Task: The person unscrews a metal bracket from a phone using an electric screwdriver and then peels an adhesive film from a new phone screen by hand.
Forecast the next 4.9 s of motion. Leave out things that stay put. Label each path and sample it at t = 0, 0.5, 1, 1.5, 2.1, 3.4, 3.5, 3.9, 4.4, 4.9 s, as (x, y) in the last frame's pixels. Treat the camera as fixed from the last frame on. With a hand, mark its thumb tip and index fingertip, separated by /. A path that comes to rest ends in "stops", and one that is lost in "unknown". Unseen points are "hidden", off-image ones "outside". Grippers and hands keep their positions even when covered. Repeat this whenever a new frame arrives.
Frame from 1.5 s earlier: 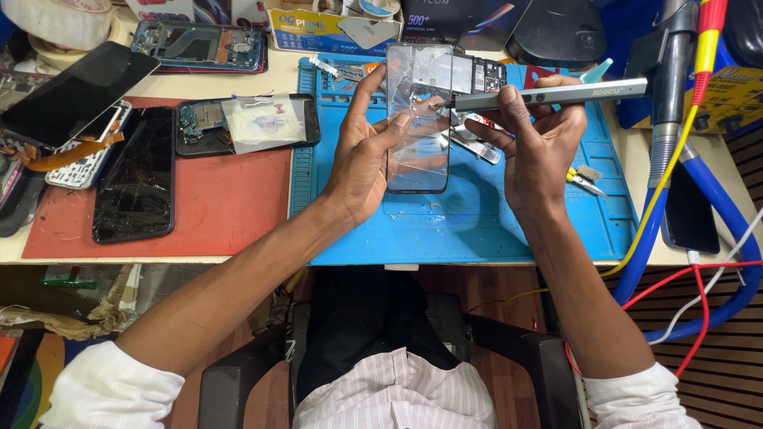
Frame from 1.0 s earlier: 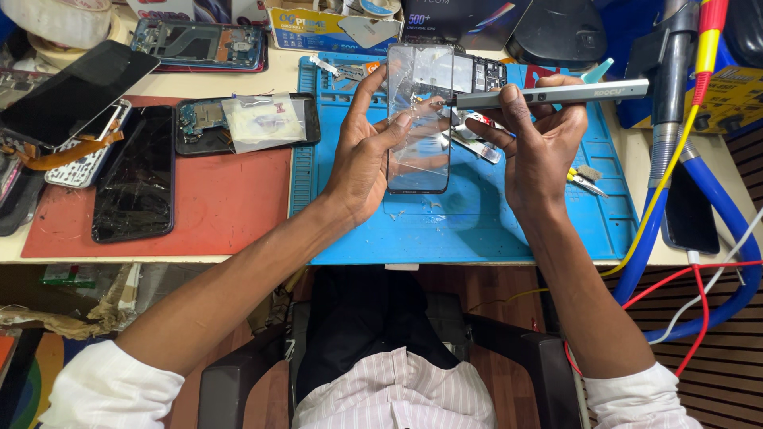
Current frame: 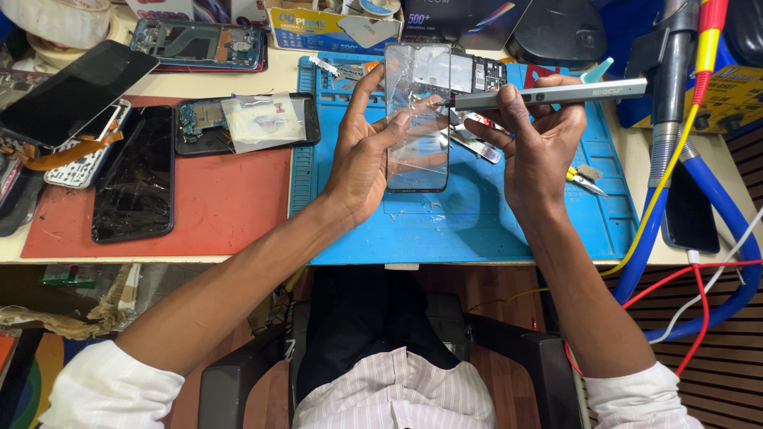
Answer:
left hand: (407, 113)/(390, 61) (408, 114)/(390, 60) (409, 115)/(391, 61) (411, 122)/(388, 64) (416, 131)/(389, 63) (415, 129)/(390, 63) (415, 130)/(389, 64) (417, 133)/(391, 65) stops
right hand: (509, 90)/(537, 82) (506, 92)/(536, 81) (507, 92)/(536, 81) (507, 91)/(535, 81) (505, 92)/(531, 83) (500, 95)/(528, 85) (500, 95)/(527, 85) (500, 94)/(527, 84) (499, 95)/(526, 84) (496, 93)/(522, 88)

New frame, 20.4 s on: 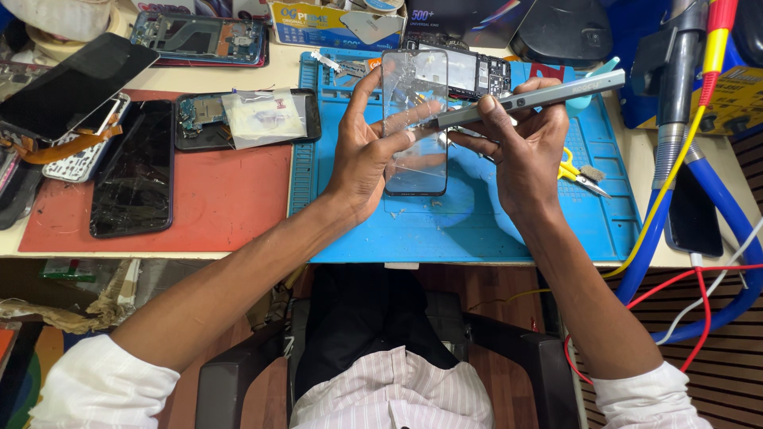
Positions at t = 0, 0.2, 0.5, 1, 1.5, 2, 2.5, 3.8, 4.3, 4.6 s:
cracked transparent phone screen glass: (415, 123) (416, 123) (415, 123) (417, 119) (415, 118) (400, 145) stops
left hand: (413, 138)/(387, 60) (412, 139)/(387, 59) (412, 139)/(386, 60) (400, 133)/(386, 58) (404, 132)/(381, 57) (401, 125)/(402, 93) (427, 121)/(432, 116) (425, 118)/(430, 135) (432, 128)/(444, 125) (424, 118)/(422, 118)
right hand: (489, 100)/(519, 88) (488, 101)/(518, 88) (487, 101)/(517, 89) (491, 98)/(515, 89) (512, 85)/(499, 88) (505, 93)/(523, 83) (511, 93)/(530, 83) (510, 102)/(521, 74) (521, 90)/(535, 70) (515, 91)/(524, 74)

